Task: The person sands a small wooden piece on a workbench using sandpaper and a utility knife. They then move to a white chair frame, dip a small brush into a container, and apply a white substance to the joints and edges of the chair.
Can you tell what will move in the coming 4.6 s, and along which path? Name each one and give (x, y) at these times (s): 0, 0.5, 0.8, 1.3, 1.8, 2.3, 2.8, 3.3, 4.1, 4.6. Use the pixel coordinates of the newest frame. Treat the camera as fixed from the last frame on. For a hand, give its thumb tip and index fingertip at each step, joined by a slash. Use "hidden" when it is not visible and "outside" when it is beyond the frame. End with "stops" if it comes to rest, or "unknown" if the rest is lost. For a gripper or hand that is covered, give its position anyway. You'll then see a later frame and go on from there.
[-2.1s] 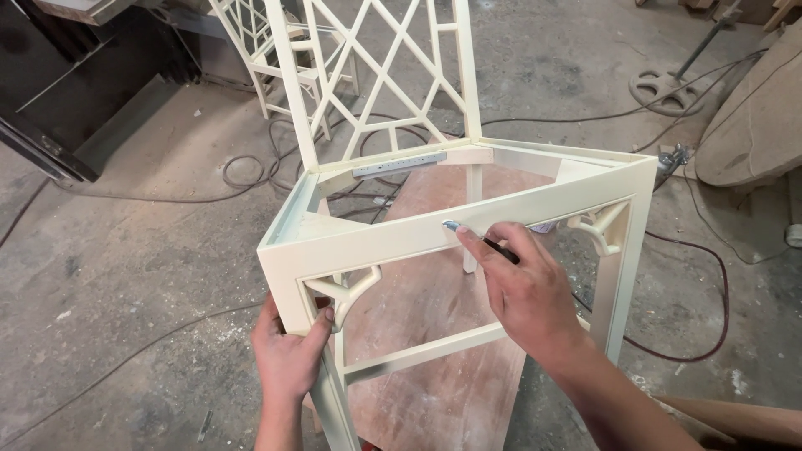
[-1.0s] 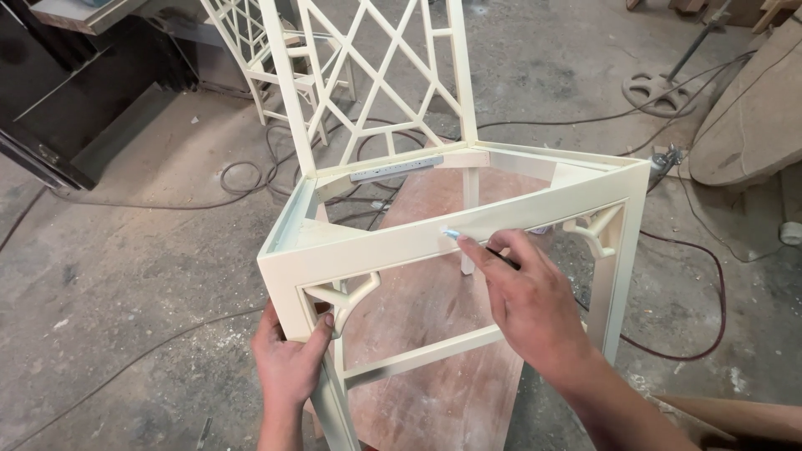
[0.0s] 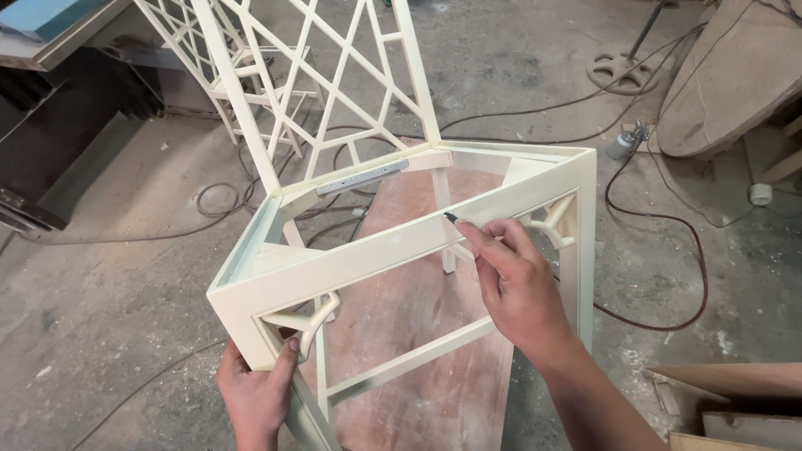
cream lattice-back chair frame: (383, 249) (382, 249) (383, 248) (383, 249) (378, 240) (353, 226) (358, 225) (363, 224) (347, 226) (393, 211)
small metal utility knife: (469, 231) (470, 230) (470, 227) (485, 194) (561, 281) (532, 236) (514, 221) (513, 220) (573, 261) (568, 287)
left hand: (292, 342)/(267, 331) (292, 341)/(267, 331) (293, 341)/(267, 331) (292, 342)/(268, 331) (283, 336)/(258, 329) (264, 324)/(247, 322) (265, 326)/(245, 316) (269, 324)/(250, 315) (261, 328)/(237, 313) (276, 319)/(253, 314)
right hand: (487, 255)/(459, 224) (485, 255)/(460, 225) (490, 252)/(460, 221) (497, 213)/(487, 210) (565, 289)/(558, 274) (533, 249)/(527, 228) (516, 237)/(510, 210) (520, 243)/(507, 215) (567, 268)/(564, 244) (573, 302)/(567, 286)

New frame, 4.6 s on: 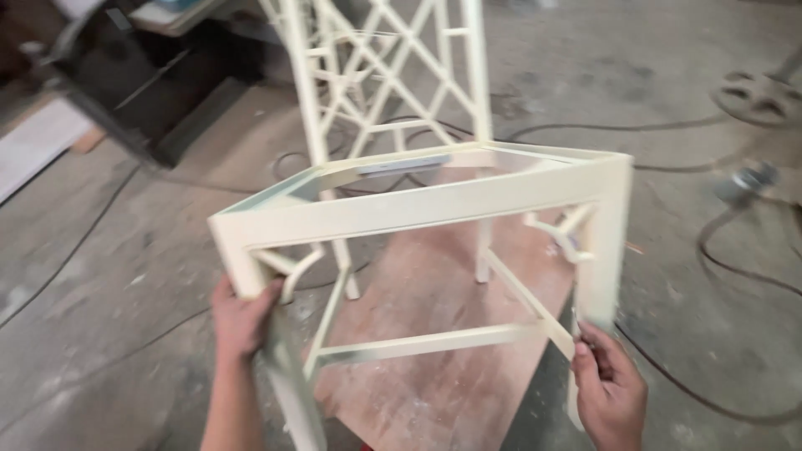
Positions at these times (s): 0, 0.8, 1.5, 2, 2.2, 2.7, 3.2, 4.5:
cream lattice-back chair frame: (407, 207) (392, 204) (383, 213) (371, 236) (355, 243) (346, 248) (349, 247) (360, 205)
small metal utility knife: (579, 328) (397, 317) (320, 288) (292, 285) (286, 283) (274, 286) (279, 285) (273, 194)
left hand: (278, 284)/(262, 274) (285, 275)/(258, 238) (287, 280)/(259, 240) (249, 289)/(257, 258) (228, 293)/(249, 260) (225, 296)/(246, 261) (228, 295)/(248, 261) (268, 273)/(260, 239)
right hand: (580, 346)/(580, 327) (395, 323)/(391, 303) (324, 294)/(310, 275) (304, 306)/(287, 283) (299, 307)/(284, 283) (291, 306)/(263, 286) (293, 309)/(269, 289) (271, 208)/(277, 190)

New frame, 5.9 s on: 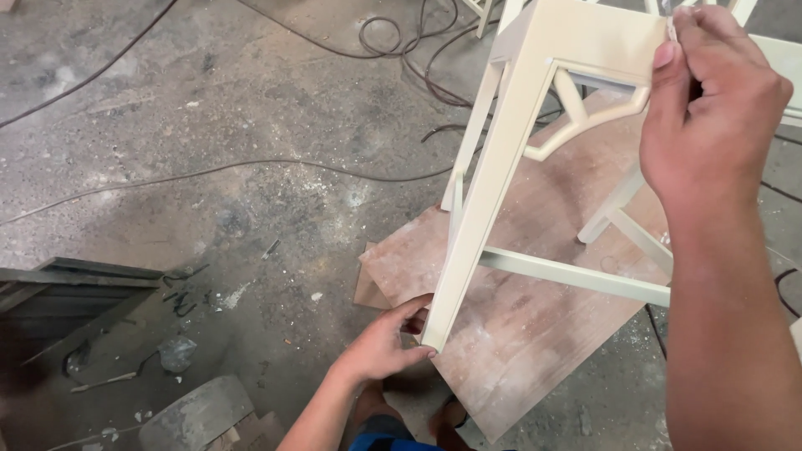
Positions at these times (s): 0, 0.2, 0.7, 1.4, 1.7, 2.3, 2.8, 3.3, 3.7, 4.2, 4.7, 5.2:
cream lattice-back chair frame: (767, 73) (765, 68) (771, 124) (729, 180) (721, 137) (708, 122) (707, 123) (706, 121) (708, 125) (708, 128) (725, 143) (711, 185)
small metal utility knife: (672, 30) (670, 28) (647, 84) (509, 345) (470, 322) (468, 299) (464, 297) (469, 294) (466, 323) (459, 311) (509, 307) (503, 286)
left hand: (434, 352)/(435, 296) (434, 314)/(433, 259) (497, 107)/outside (510, 117)/(531, 96) (518, 98)/(525, 83) (516, 88)/(519, 73) (518, 88)/(524, 72) (521, 90)/(519, 75) (518, 87)/(520, 75) (513, 92)/(527, 75) (511, 99)/(527, 84) (511, 131)/(529, 102)
right hand: (676, 34)/(665, 14) (674, 35)/(656, 21) (643, 101)/(653, 67) (504, 350)/(515, 326) (470, 342)/(468, 323) (471, 322)/(466, 293) (469, 322)/(464, 292) (467, 323)/(465, 294) (454, 336)/(466, 316) (449, 318)/(461, 297) (498, 320)/(509, 299) (494, 287)/(506, 269)

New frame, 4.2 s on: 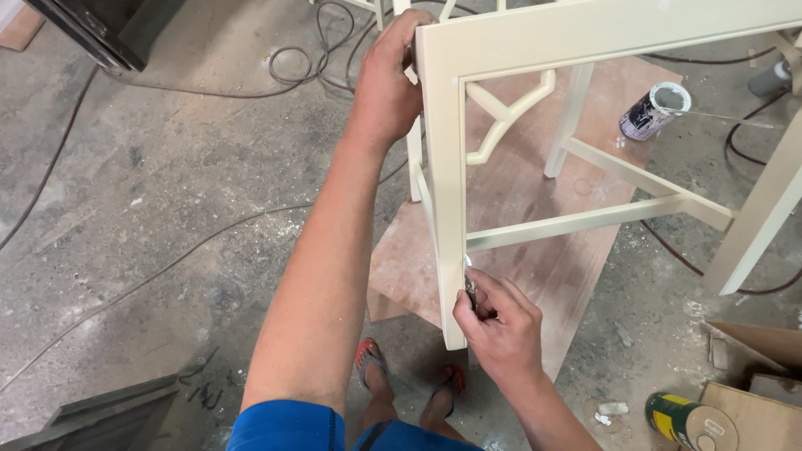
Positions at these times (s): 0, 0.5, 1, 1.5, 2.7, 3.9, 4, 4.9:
cream lattice-back chair frame: (614, 29) (634, 36) (638, 77) (635, 77) (630, 72) (643, 77) (648, 74) (641, 77)
small metal utility knife: (470, 283) (513, 259) (499, 243) (493, 232) (482, 221) (526, 231) (552, 220) (571, 157)
left hand: (434, 66)/(439, 46) (434, 73)/(443, 54) (447, 101)/(452, 69) (447, 98)/(453, 71) (443, 97)/(449, 62) (456, 100)/(444, 68) stops
right hand: (464, 294)/(467, 270) (508, 276)/(510, 252) (492, 247)/(495, 227) (490, 239)/(490, 218) (476, 237)/(479, 213) (524, 240)/(524, 215) (543, 222)/(542, 200) (579, 180)/(569, 154)

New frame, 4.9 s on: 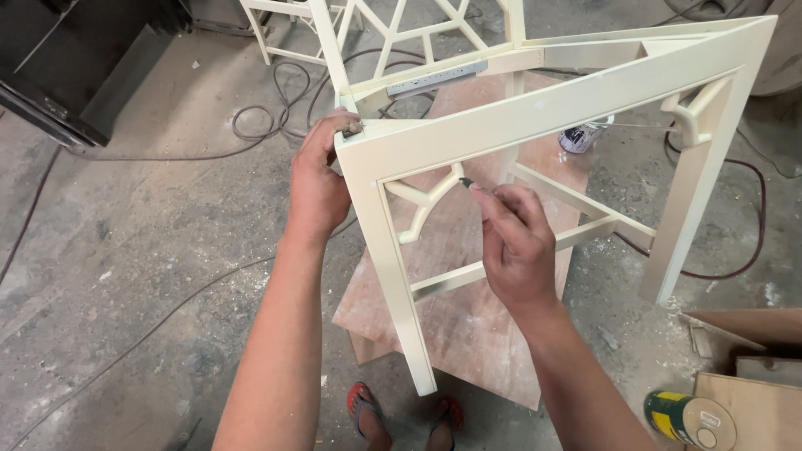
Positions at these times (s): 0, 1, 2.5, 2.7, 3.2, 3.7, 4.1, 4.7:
small metal utility knife: (479, 192) (486, 169) (479, 178) (478, 181) (476, 186) (425, 200) (415, 208) (400, 205)
right hand: (491, 210)/(476, 189) (493, 180)/(477, 167) (501, 197)/(473, 181) (502, 200)/(474, 184) (502, 204)/(473, 187) (442, 217)/(423, 199) (429, 221)/(412, 200) (411, 225)/(396, 204)

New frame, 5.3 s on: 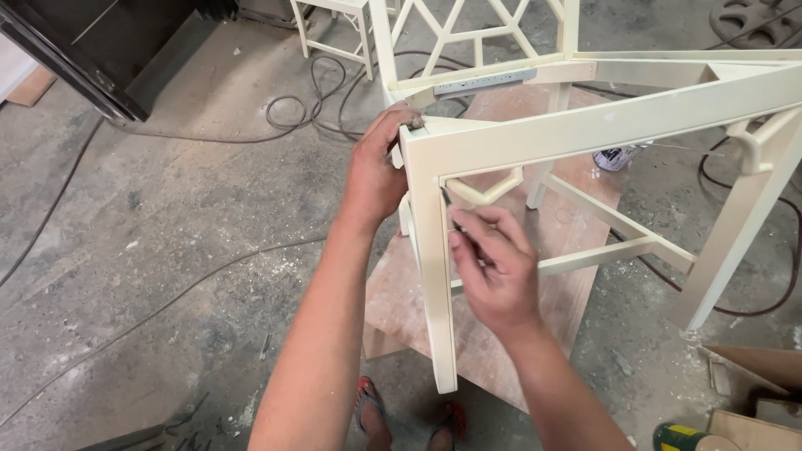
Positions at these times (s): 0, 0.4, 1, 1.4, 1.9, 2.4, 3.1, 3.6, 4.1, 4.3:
small metal utility knife: (454, 219) (485, 192) (470, 189) (468, 205) (467, 223) (453, 211) (451, 217) (452, 216) (452, 218) (470, 232)
left hand: (431, 152)/(420, 126) (417, 154)/(420, 127) (402, 161)/(417, 134) (406, 160)/(419, 135) (424, 159)/(419, 131) stops
right hand: (463, 234)/(458, 210) (489, 193)/(505, 197) (478, 182)/(514, 206) (486, 207)/(507, 213) (474, 232)/(474, 219) (453, 239)/(458, 211) (454, 238)/(456, 214) (455, 234)/(454, 212) (454, 235)/(450, 215) (468, 244)/(466, 219)

